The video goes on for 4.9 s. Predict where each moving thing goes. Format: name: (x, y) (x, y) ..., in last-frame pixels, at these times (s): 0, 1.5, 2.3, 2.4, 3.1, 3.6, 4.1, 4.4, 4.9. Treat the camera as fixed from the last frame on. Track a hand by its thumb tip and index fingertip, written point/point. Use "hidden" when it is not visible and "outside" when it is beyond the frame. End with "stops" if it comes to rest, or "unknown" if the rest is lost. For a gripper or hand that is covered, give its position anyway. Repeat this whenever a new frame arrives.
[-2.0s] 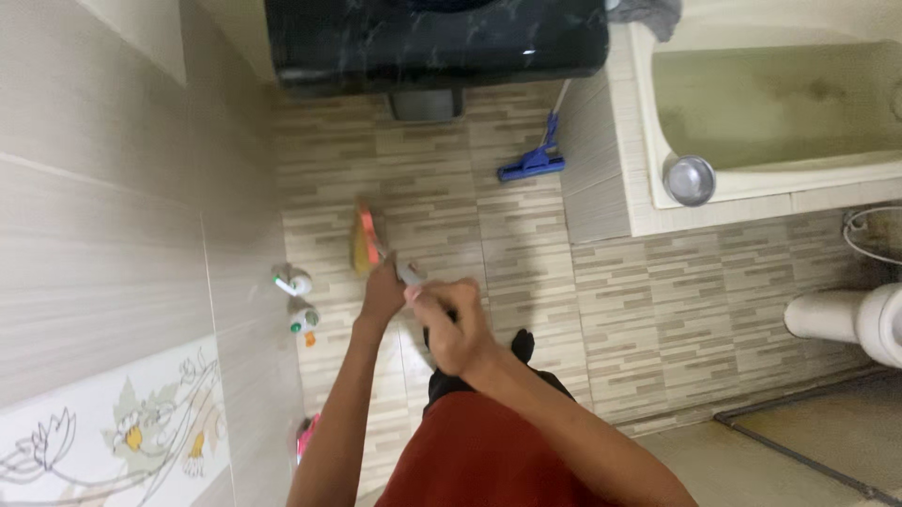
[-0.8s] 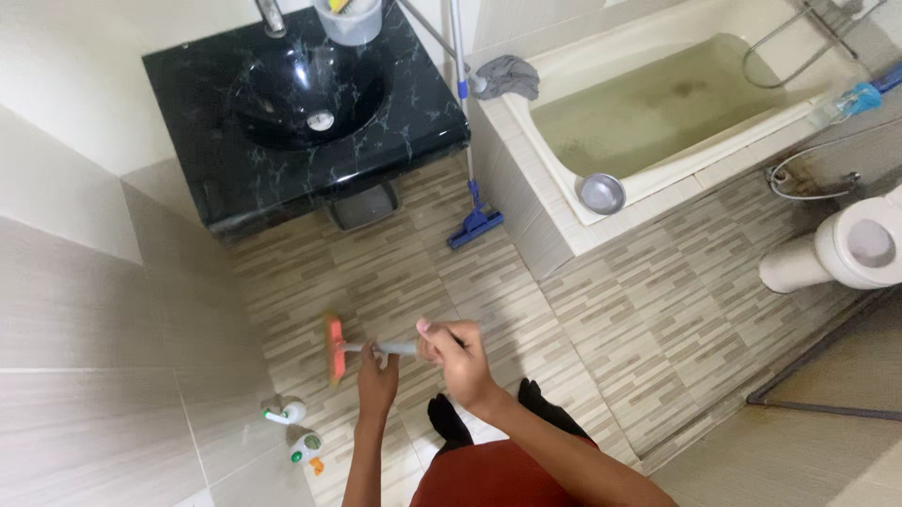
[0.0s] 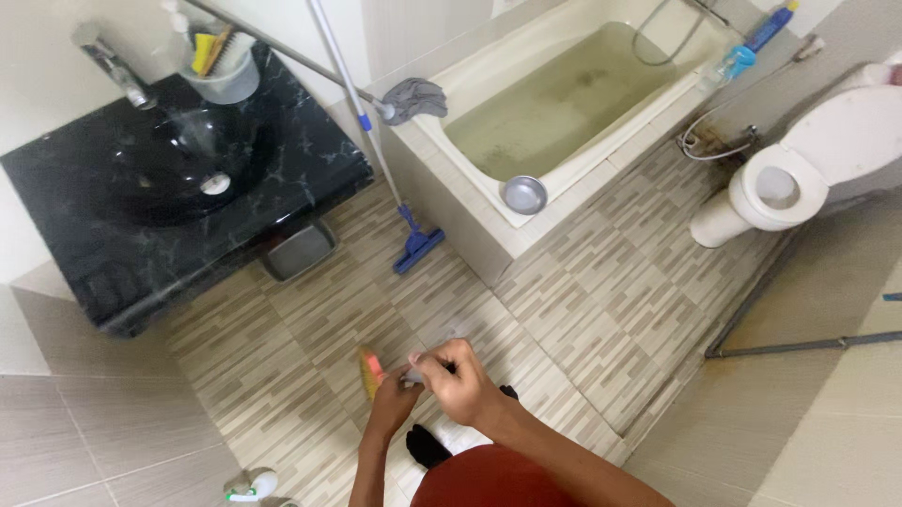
broom with pink head, yellow bristles and grey handle: (375, 370) (403, 367) (422, 371) (446, 358) (560, 308) (453, 373) (439, 378) (503, 327) (575, 312)
left hand: (422, 382)/(414, 365) (434, 391)/(433, 389) (464, 376)/(452, 368) (481, 367)/(469, 359) (571, 332)/(558, 322) (487, 367)/(462, 360) (489, 373)/(478, 369) (538, 342)/(526, 343) (583, 349)/(568, 340)
right hand: (414, 359)/(441, 389) (407, 384)/(437, 414) (486, 360)/(493, 364) (506, 348)/(509, 348) (608, 310)/(634, 334) (548, 329)/(574, 346) (541, 331)/(554, 352) (590, 316)/(598, 335) (624, 354)/(656, 380)

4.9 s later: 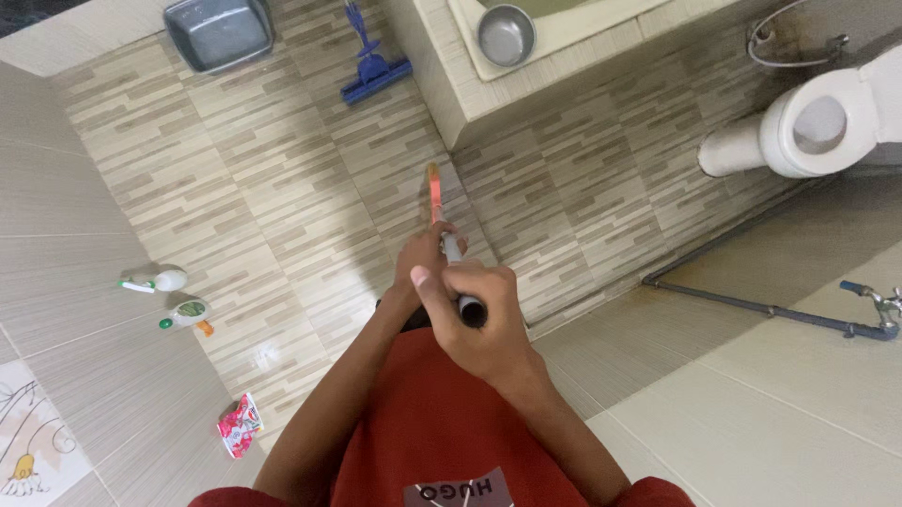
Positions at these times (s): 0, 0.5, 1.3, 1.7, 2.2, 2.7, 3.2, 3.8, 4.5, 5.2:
broom with pink head, yellow bristles and grey handle: (437, 203) (296, 317) (232, 421) (284, 377) (396, 273) (525, 209) (554, 208) (390, 196) (432, 154) (549, 158)
left hand: (460, 248)/(451, 233) (382, 309)/(354, 292) (333, 362)/(307, 357) (371, 333)/(351, 323) (453, 266)/(437, 249) (549, 233)/(547, 217) (572, 228)/(562, 207) (443, 223)/(429, 207) (461, 224)/(463, 198) (531, 237)/(543, 220)
right hand: (419, 275)/(448, 316) outside (269, 446)/(314, 441) (345, 386)/(369, 375) (498, 276)/(509, 291) (593, 247)/(604, 274) (746, 207)/(726, 252) (573, 219)/(547, 220) (557, 208)/(549, 241) (590, 211)/(563, 243)

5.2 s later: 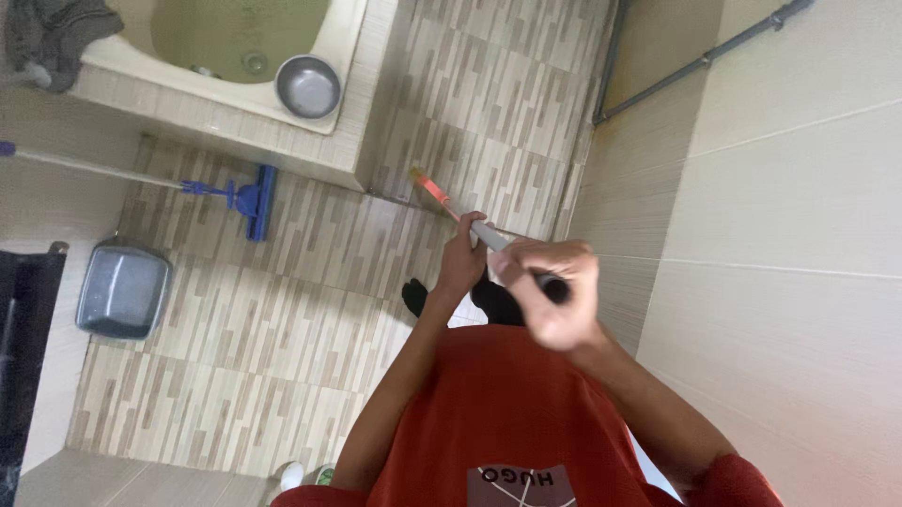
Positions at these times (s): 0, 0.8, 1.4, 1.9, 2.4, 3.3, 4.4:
broom with pink head, yellow bristles and grey handle: (440, 197) (415, 227) (521, 133) (614, 48) (483, 186) (466, 196) (426, 314)
left hand: (487, 236)/(482, 215) (458, 219)/(435, 208) (532, 165)/(501, 149) (582, 93)/(596, 108) (483, 170)/(456, 173) (482, 165)/(470, 172) (438, 259)/(406, 263)
right hand: (508, 257)/(514, 292) (555, 153)/(559, 185) (632, 103)/(655, 135) (658, 60)/(670, 77) (580, 54)/(612, 81) (526, 88)/(552, 105) (496, 268)/(525, 271)

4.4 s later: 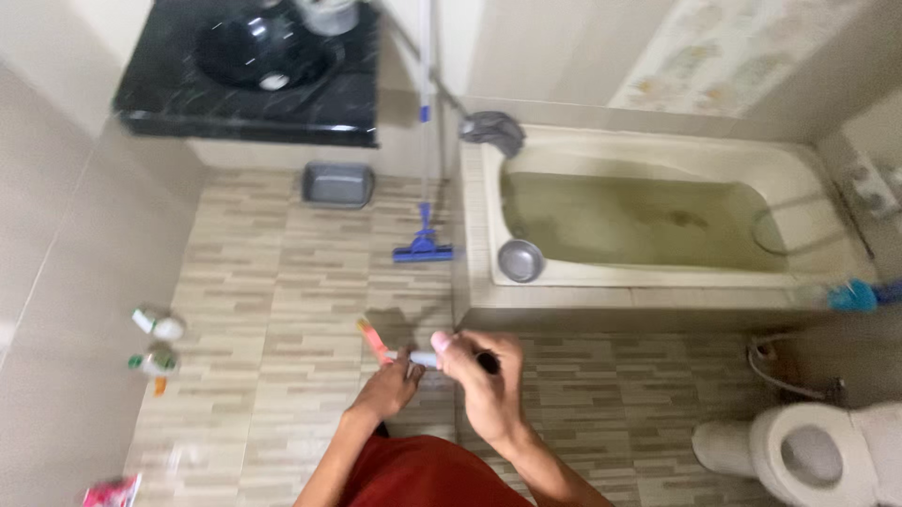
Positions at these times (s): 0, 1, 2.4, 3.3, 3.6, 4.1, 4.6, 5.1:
broom with pink head, yellow bristles and grey handle: (379, 348) (84, 484) (109, 433) (316, 420) (328, 429) (243, 429) (264, 436) (368, 458)
left hand: (419, 369)/(408, 345) (228, 429)/(209, 425) (245, 395)/(225, 403) (377, 422)/(365, 408) (375, 440)/(375, 417) (318, 439)/(308, 416) (336, 456)/(326, 435) (421, 462)/(405, 446)
right hand: (444, 339)/(447, 370) (129, 355)/(162, 381) (182, 363)/(213, 391) (340, 446)/(348, 482) (362, 462)/(367, 505) (331, 438)/(339, 484) (357, 462)/outside (449, 503)/outside

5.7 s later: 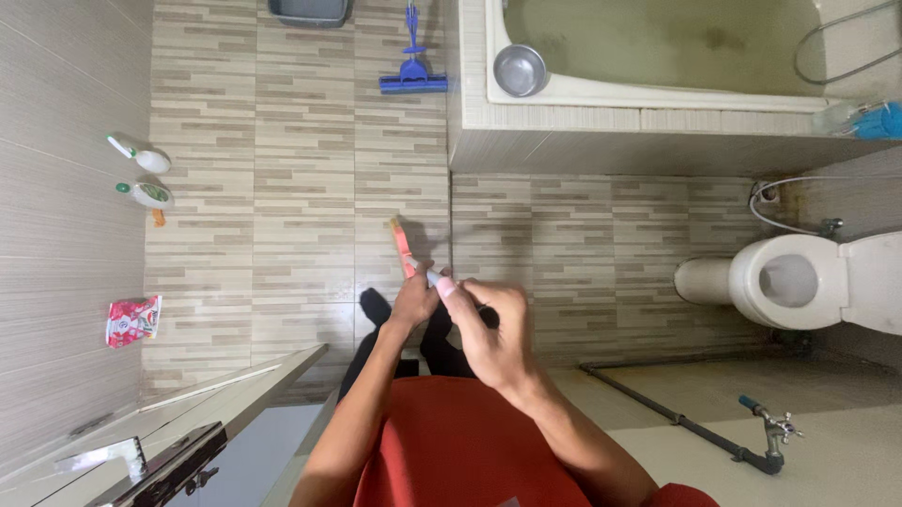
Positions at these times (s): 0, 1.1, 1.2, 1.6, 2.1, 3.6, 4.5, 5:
broom with pink head, yellow bristles and grey handle: (407, 256) (325, 266) (339, 264) (427, 240) (463, 250) (364, 246) (475, 234) (397, 210)
left hand: (447, 277)/(428, 261) (385, 273)/(366, 254) (395, 274)/(376, 256) (451, 269)/(455, 254) (431, 265)/(454, 252) (418, 264)/(420, 246) (470, 267)/(478, 244) (427, 252)/(417, 227)
right hand: (448, 286)/(454, 320) (395, 252)/(407, 293) (400, 255)/(410, 296) (421, 261)/(427, 290) (385, 295)/(406, 329) (413, 251)/(425, 294) (416, 299)/(449, 332) (445, 264)/(443, 296)

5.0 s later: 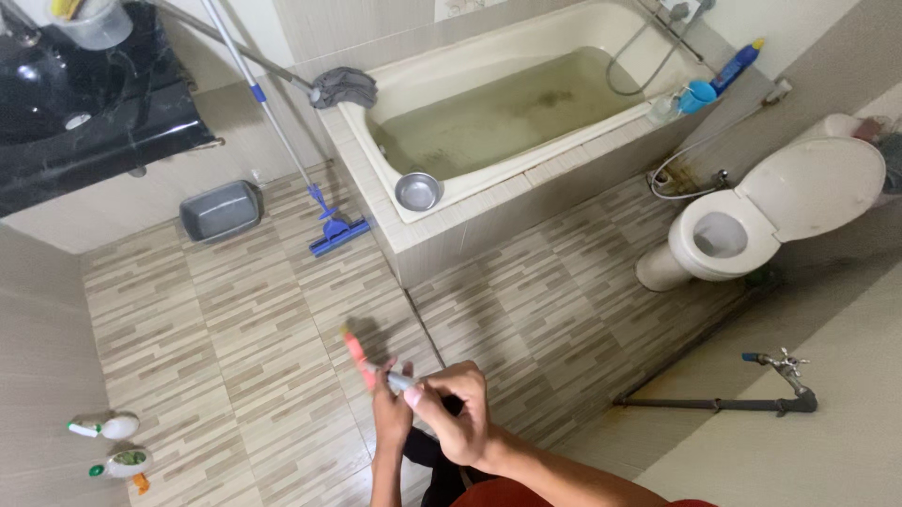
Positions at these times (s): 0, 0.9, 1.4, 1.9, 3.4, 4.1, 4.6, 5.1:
broom with pink head, yellow bristles and grey handle: (364, 362) (366, 395) (410, 318) (482, 271) (514, 284) (558, 356) (575, 383) (549, 352)
left hand: (411, 381)/(392, 362) (410, 395)/(384, 382) (449, 348)/(436, 328) (503, 336)/(496, 307) (555, 319)/(565, 321) (622, 366)/(595, 369) (580, 345)/(571, 344) (548, 298)/(533, 305)
right hand: (417, 393)/(431, 422) (424, 359)/(441, 388) (419, 334)/(428, 360) (492, 275)/(522, 298) (500, 332)/(516, 324) (530, 370)/(555, 353) (529, 399)/(541, 394) (505, 364)/(515, 359)

